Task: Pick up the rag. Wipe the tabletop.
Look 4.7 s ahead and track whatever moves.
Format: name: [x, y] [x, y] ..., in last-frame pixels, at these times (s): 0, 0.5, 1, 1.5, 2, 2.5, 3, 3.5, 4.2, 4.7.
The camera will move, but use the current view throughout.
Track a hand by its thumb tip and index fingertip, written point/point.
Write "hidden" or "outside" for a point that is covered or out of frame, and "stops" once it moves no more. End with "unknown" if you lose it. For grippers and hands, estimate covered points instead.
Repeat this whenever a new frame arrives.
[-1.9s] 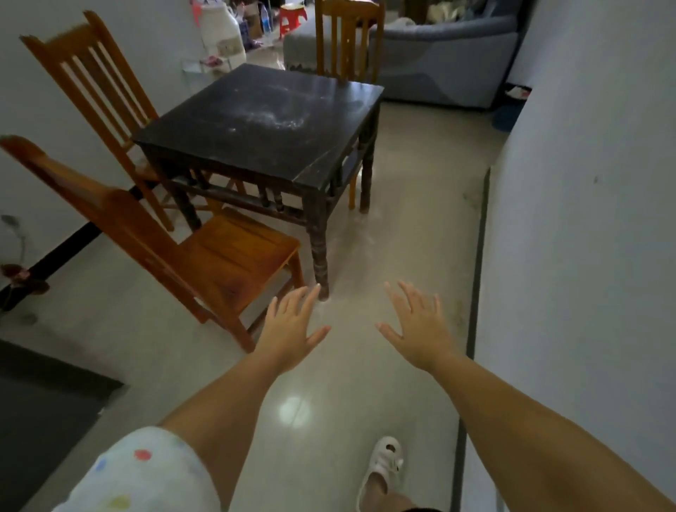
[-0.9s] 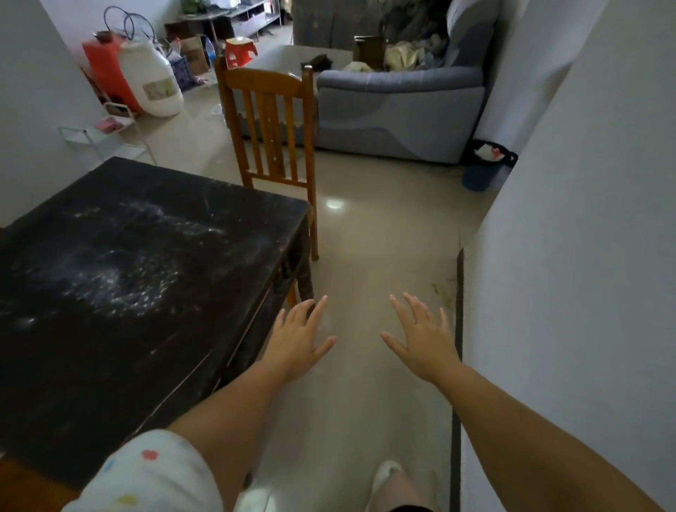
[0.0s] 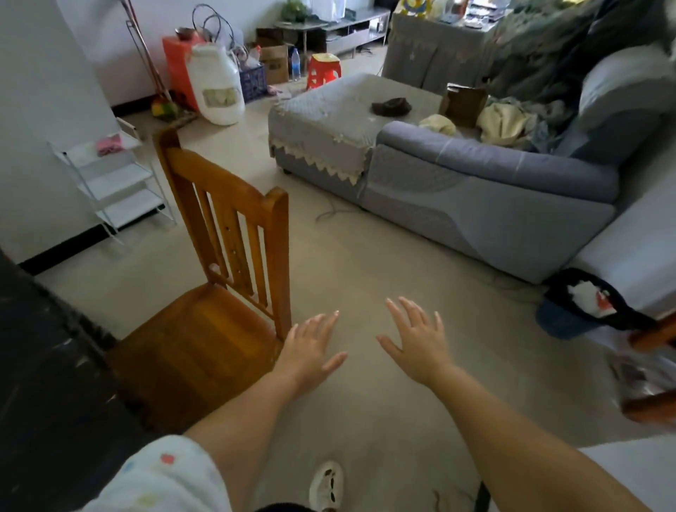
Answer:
pink rag: [109, 145] [109, 145] [109, 145] [109, 145] [109, 145] [109, 145] [111, 147] [77, 111] [72, 123] [222, 148]
left hand: [347, 348]/[336, 307] [350, 213]/[326, 201] [277, 154]/[252, 152] [180, 119]/[156, 121] [111, 109]/[94, 116] [102, 146]/[90, 149] [107, 163]/[95, 165] [72, 126]/[55, 126] [119, 145]/[102, 154] [260, 139]/[269, 166]
right hand: [379, 332]/[390, 297] [369, 208]/[365, 187] [289, 144]/[281, 138] [198, 104]/[190, 104] [127, 102]/[121, 97] [104, 136]/[99, 131] [107, 146]/[106, 147] [71, 104]/[72, 107] [64, 120]/[65, 129] [219, 146]/[216, 154]

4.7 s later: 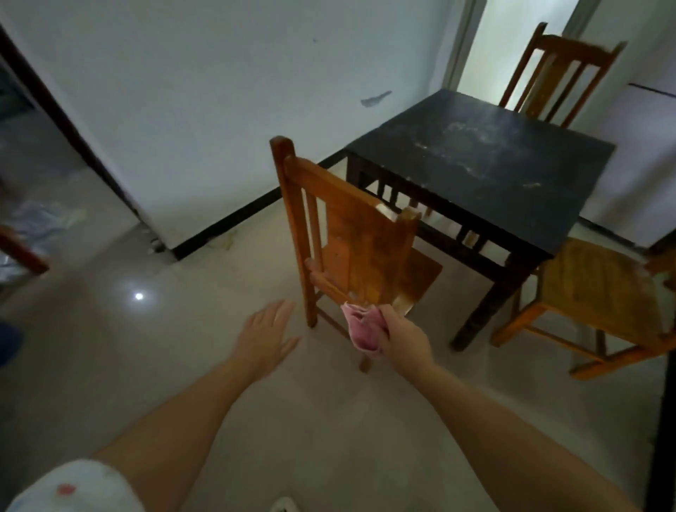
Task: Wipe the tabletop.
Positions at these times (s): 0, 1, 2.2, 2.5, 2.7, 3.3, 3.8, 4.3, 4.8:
pink rag: [363, 327] [226, 148] [420, 105] [444, 124] [472, 136] [540, 196] [536, 175] [500, 148] [576, 186]
left hand: [299, 332]/[289, 300] [196, 137]/[196, 131] [404, 87]/[419, 81] [439, 85]/[459, 96] [459, 114]/[477, 115] [503, 139]/[518, 148] [506, 136]/[516, 148] [517, 129]/[527, 138] [519, 128]/[531, 133]
right hand: [367, 320]/[370, 318] [228, 141]/[229, 146] [426, 102]/[427, 105] [452, 119]/[454, 123] [480, 131]/[480, 133] [528, 192]/[550, 196] [523, 175]/[543, 170] [492, 156]/[515, 138] [562, 186]/[589, 183]

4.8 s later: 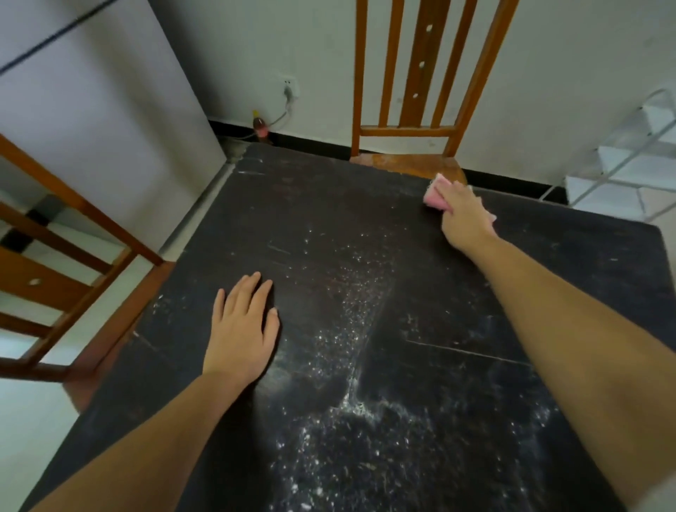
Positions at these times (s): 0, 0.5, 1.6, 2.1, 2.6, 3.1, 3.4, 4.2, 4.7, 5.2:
pink rag: [446, 197] [359, 340] [312, 196] [320, 187] [245, 319] [179, 285] [189, 466] [293, 288] [296, 511] [379, 368]
left hand: [273, 305]/[266, 276] [267, 307]/[265, 279] [205, 322]/[207, 295] [204, 322]/[206, 300] [162, 334]/[163, 316] [99, 390]/[103, 368] [89, 395]/[101, 373] [224, 327]/[219, 294] [228, 331]/[225, 301] [302, 320]/[297, 289]
right hand: [453, 217]/[439, 180] [395, 342]/[336, 315] [327, 212]/[305, 178] [336, 195]/[313, 176] [271, 324]/[216, 307] [201, 289]/[148, 269] [211, 458]/[147, 475] [324, 288]/[276, 269] [336, 491]/[270, 482] [381, 374]/[353, 347]

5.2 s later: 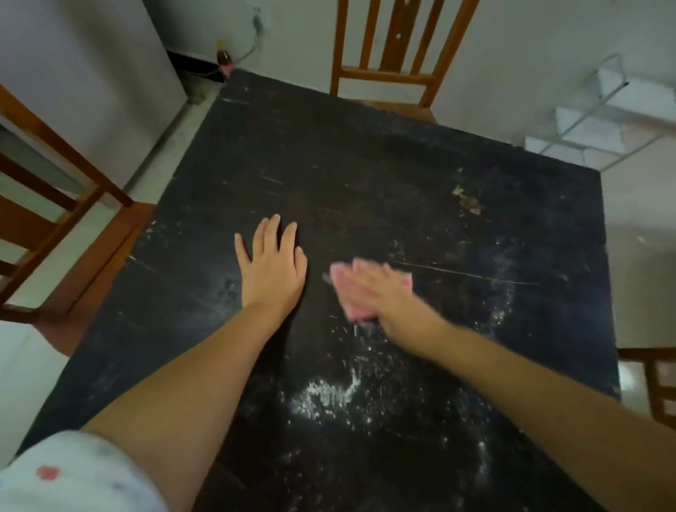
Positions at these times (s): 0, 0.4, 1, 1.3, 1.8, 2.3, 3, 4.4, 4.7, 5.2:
pink rag: [364, 288] [423, 183] [477, 231] [459, 207] [515, 231] [490, 403] [539, 300] [448, 424] [571, 422] [552, 498]
left hand: [296, 249]/[289, 222] [293, 251]/[285, 225] [363, 266]/[351, 246] [393, 268]/[385, 243] [392, 269]/[389, 242] [406, 275]/[405, 250] [457, 287]/[445, 270] outside/[319, 463] outside/[293, 468] outside/[288, 466]
right hand: [366, 293]/[341, 273] [432, 199]/[413, 178] [497, 245]/[469, 216] [483, 224]/[461, 190] [520, 243]/[502, 222] [492, 414]/[449, 379] [540, 306]/[520, 263] [461, 452]/[444, 407] [574, 447]/[573, 411] outside/[551, 481]

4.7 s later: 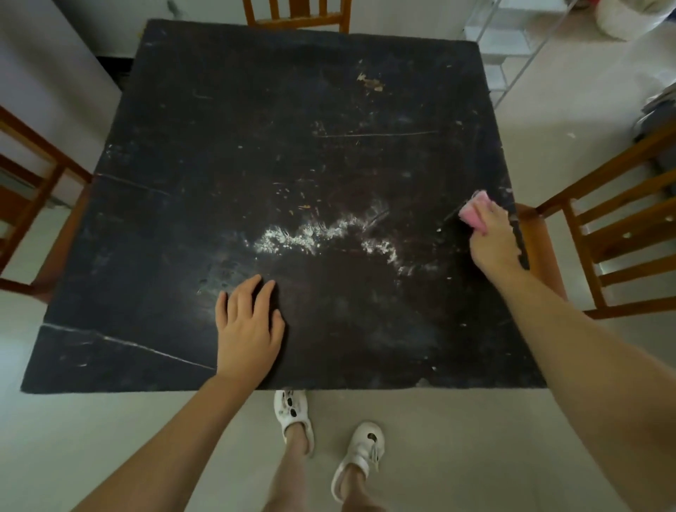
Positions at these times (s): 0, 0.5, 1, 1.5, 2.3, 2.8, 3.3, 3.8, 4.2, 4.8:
pink rag: [477, 212] [462, 252] [426, 303] [386, 300] [401, 191] [366, 174] [300, 244] [258, 290] [214, 215] [120, 231]
left hand: [275, 307]/[267, 287] [272, 308]/[263, 287] [272, 308]/[264, 284] [261, 312]/[257, 285] [230, 306]/[221, 282] [230, 307]/[220, 287] [206, 292]/[202, 272] [187, 285]/[181, 261] [170, 301]/[155, 273] [108, 337]/[99, 316]
right hand: [482, 227]/[479, 204] [475, 274]/[459, 241] [437, 330]/[425, 281] [401, 329]/[390, 283] [408, 217]/[390, 180] [369, 186]/[346, 174] [315, 259]/[278, 240] [275, 297]/[225, 289] [237, 223]/[193, 203] [141, 231]/[95, 223]

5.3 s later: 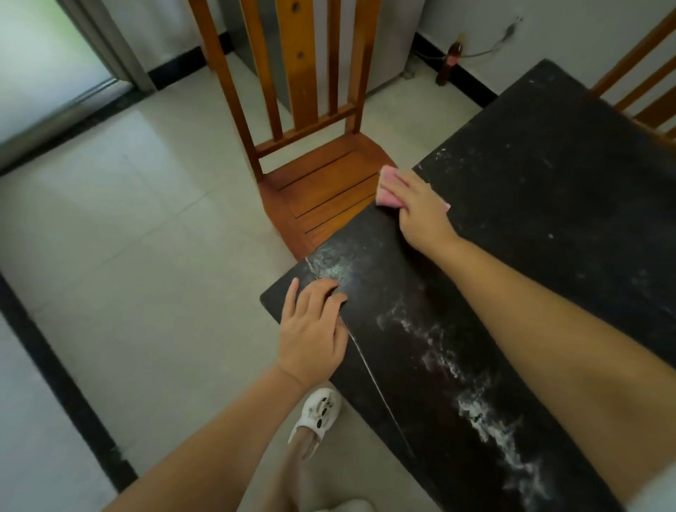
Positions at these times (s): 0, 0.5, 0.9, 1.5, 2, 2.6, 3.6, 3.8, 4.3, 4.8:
pink rag: [396, 189] [400, 376] [414, 411] [490, 461] [508, 460] outside outside outside outside outside
left hand: [337, 315]/[341, 298] [309, 282]/[317, 274] [320, 279]/[326, 278] [385, 322]/[383, 294] [431, 371]/[426, 344] [468, 419]/[463, 386] [471, 424]/[469, 393] [468, 423]/[468, 393] [467, 422]/[467, 393] [547, 503]/[548, 472]
right hand: [408, 205]/[382, 178] [425, 364]/[377, 366] [436, 430]/[392, 430] [509, 486]/[458, 463] [525, 478]/[484, 442] outside outside outside outside outside

